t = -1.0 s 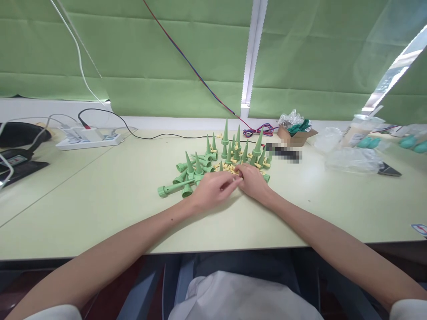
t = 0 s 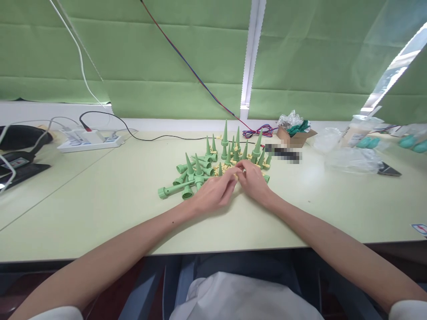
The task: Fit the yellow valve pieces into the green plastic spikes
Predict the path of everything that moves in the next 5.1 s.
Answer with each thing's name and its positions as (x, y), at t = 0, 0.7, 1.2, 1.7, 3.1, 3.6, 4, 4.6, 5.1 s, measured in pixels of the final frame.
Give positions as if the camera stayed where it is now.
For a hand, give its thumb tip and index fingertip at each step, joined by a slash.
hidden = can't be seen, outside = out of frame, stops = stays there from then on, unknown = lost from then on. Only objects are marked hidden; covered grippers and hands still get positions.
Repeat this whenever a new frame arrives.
green plastic spike: (221, 172) hidden hidden (220, 178) (221, 180) stops
yellow valve piece: (236, 176) (230, 168) (230, 169) (233, 164) (231, 168) stops
left hand: (231, 185)/(239, 177) (225, 168)/(224, 170) (225, 169)/(225, 173) (220, 162)/(217, 159) (222, 161)/(220, 172) stops

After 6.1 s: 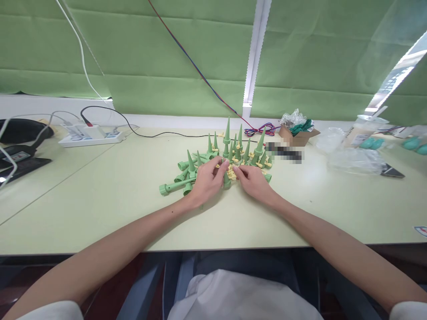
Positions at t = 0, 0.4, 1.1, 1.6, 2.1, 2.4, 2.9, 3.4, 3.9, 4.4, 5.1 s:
green plastic spike: (226, 180) (225, 177) (226, 180) (227, 180) (226, 180) (223, 176) (223, 176) (222, 175) stops
yellow valve piece: (232, 166) (234, 167) (231, 167) (232, 167) (231, 168) (230, 168) (230, 169) (230, 169) (229, 176) stops
left hand: (229, 163)/(227, 171) (234, 171)/(234, 168) (232, 169)/(229, 166) (232, 168)/(228, 167) (231, 169)/(229, 168) stops
right hand: (233, 167)/(243, 181) (234, 166)/(243, 181) (233, 167)/(240, 181) (233, 169)/(241, 180) (232, 167)/(243, 184) (232, 171)/(232, 175) (232, 171)/(236, 178) (231, 169)/(238, 181) (229, 179)/(232, 179) (228, 178)/(239, 186) (228, 180)/(231, 178)

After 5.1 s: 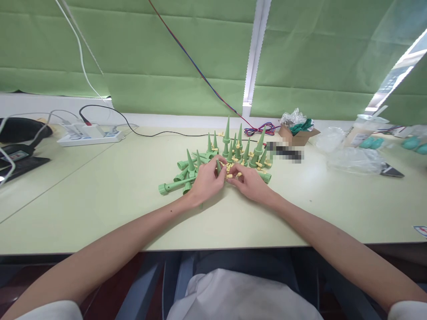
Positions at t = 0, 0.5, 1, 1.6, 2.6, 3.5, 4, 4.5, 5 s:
right hand: (228, 179)/(231, 178) (229, 177)/(237, 185) (227, 176)/(233, 184) (228, 180)/(233, 183) (228, 181)/(232, 183) (229, 181)/(232, 182) (229, 179)/(238, 187) (228, 181)/(231, 181) (230, 180)/(236, 185)

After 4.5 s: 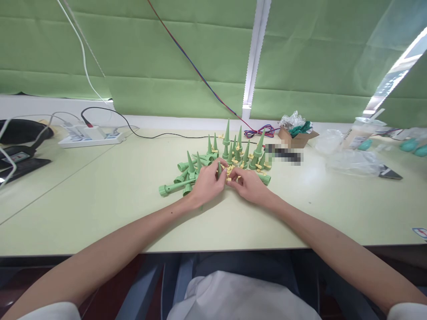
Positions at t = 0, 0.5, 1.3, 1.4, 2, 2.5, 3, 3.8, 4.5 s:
green plastic spike: (221, 173) (221, 173) (221, 173) (221, 173) (223, 174) (223, 172) (224, 178) (227, 182) (227, 182)
yellow valve piece: (229, 180) (229, 179) (229, 181) (229, 181) (230, 182) (231, 179) (229, 182) (230, 188) (230, 190)
right hand: (228, 183)/(231, 182) (230, 182)/(236, 187) (229, 183)/(232, 185) (229, 183)/(232, 185) (230, 184)/(235, 188) (229, 183)/(238, 187) (223, 187)/(238, 190) (229, 189)/(235, 192) (229, 190)/(234, 192)

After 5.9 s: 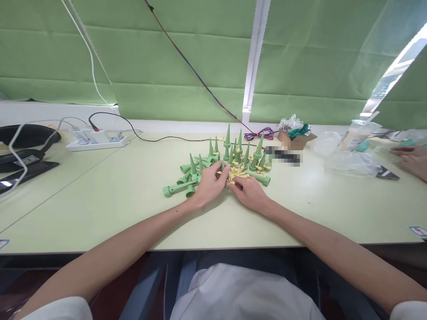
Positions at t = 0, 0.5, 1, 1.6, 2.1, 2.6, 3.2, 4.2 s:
green plastic spike: (224, 173) (232, 180) (233, 179) (234, 178) (235, 175) (232, 178) (226, 180) (227, 177)
yellow valve piece: (230, 182) hidden hidden (230, 174) (227, 174) (235, 184) (229, 186) (227, 183)
left hand: (232, 166)/(229, 175) (240, 175)/(234, 188) (240, 177)/(243, 178) (237, 174)/(240, 169) (233, 175)/(234, 171) (246, 204)/(241, 207) (210, 152)/(212, 151) (216, 162)/(221, 158)
right hand: (228, 183)/(238, 193) (234, 185)/(238, 193) (235, 185)/(235, 191) (235, 180)/(238, 187) (234, 175)/(240, 182) (232, 169)/(237, 175) (224, 165)/(235, 175) (225, 161)/(234, 171)

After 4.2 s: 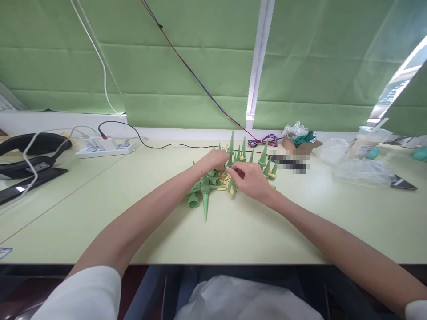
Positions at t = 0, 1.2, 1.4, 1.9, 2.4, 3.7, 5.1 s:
green plastic spike: hidden (225, 165) (229, 177) (232, 179) (238, 185) (227, 181) (228, 182)
yellow valve piece: hidden hidden hidden hidden hidden (232, 176) (235, 187)
left hand: (220, 169)/(225, 164) (228, 174)/(226, 166) (229, 188)/(229, 180) (232, 190)/(233, 184) (238, 194)/(239, 185) (229, 189)/(226, 189) (230, 189)/(227, 191)
right hand: (229, 169)/(239, 179) (214, 153)/(215, 155) (217, 148)/(217, 152) (230, 168)/(233, 177) (234, 174)/(238, 180) (234, 177)/(236, 187) (237, 189)/(237, 190)

